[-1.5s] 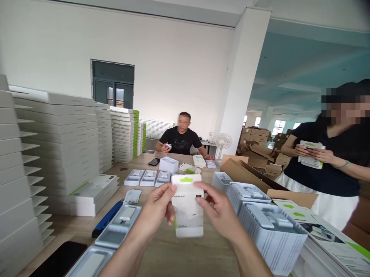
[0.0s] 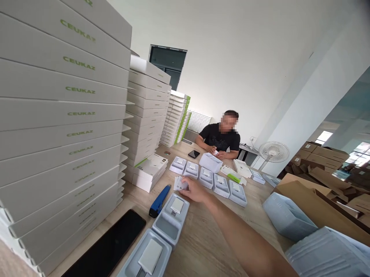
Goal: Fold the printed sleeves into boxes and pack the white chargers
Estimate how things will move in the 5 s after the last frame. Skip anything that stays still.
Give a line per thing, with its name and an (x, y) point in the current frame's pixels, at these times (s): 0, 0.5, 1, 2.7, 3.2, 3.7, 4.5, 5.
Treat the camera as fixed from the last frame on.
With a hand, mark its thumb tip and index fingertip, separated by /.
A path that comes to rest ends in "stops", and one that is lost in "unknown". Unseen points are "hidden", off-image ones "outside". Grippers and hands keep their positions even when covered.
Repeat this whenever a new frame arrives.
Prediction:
white and green printed charger box: hidden hidden hidden outside outside (245, 264) outside outside
plastic tray with white charger: (172, 217) (172, 217) (172, 217) (210, 247) (249, 275) (307, 276) hidden hidden
small white instruction card: (180, 183) (180, 184) (249, 201) hidden hidden hidden hidden hidden
right hand: (180, 192)/(181, 184) (185, 182)/(185, 188) (249, 192)/(240, 193) (214, 265)/(207, 225) outside/(261, 264) outside/(320, 271) outside outside

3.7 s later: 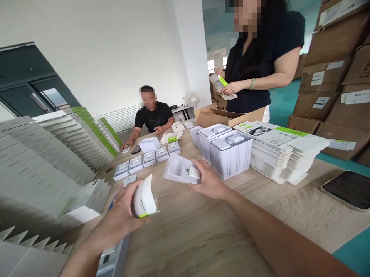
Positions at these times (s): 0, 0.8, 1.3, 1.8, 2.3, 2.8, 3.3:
white and green printed charger box: (145, 198) (165, 190) (176, 217) (171, 223) (167, 232) (181, 209) (179, 209)
left hand: (148, 216)/(144, 182) (168, 206)/(168, 175) (168, 194)/(157, 183) (165, 200)/(166, 196) (169, 206)/(167, 205) (183, 221)/(172, 194) (179, 221)/(170, 195)
right hand: (190, 187)/(188, 162) (189, 177)/(183, 165) (179, 189)/(179, 175) (180, 184)/(176, 191) (175, 194)/(181, 202) (175, 191)/(180, 191) (177, 191)/(177, 193)

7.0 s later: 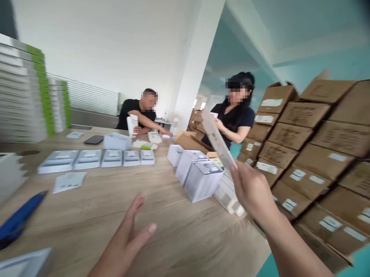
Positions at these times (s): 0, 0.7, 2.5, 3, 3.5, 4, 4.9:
white and green printed charger box: (219, 142) (136, 245) (119, 211) (139, 189) (146, 182) (146, 185) (139, 193)
left hand: (148, 220)/(137, 197) (130, 210)/(159, 221) unknown
right hand: (228, 170)/(223, 161) (153, 197)/(154, 189) (144, 194)/(129, 187) (159, 182)/(147, 192) (162, 170)/(163, 168) (165, 176)/(164, 173) (160, 172)/(155, 174)

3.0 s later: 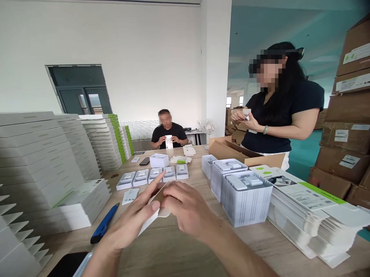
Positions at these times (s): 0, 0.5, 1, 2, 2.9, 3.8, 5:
white and green printed charger box: (155, 208) (164, 200) (167, 202) (156, 211) (167, 197) (156, 221) (171, 185)
left hand: (157, 199)/(161, 174) (165, 211)/(173, 175) (170, 215)/(180, 180) (149, 182)/(159, 173) (171, 206)/(165, 173) (160, 222)/(173, 178) (162, 184)/(166, 178)
right hand: (172, 202)/(161, 211) (177, 188)/(179, 186) (184, 193)/(182, 190) (171, 191)/(169, 193) (183, 179)/(178, 174) (181, 190)/(183, 189) (183, 178)/(176, 175)

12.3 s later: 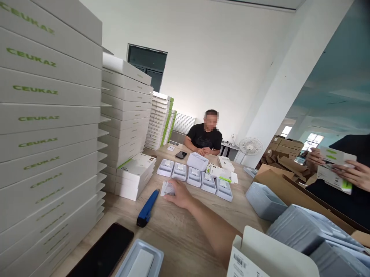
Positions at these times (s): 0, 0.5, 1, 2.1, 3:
white and green printed charger box: (269, 258) hidden hidden outside outside
small white instruction card: (168, 189) (168, 189) (205, 199) outside hidden
right hand: (164, 198)/(166, 183) (170, 194)/(167, 194) (211, 188)/(212, 196) unknown

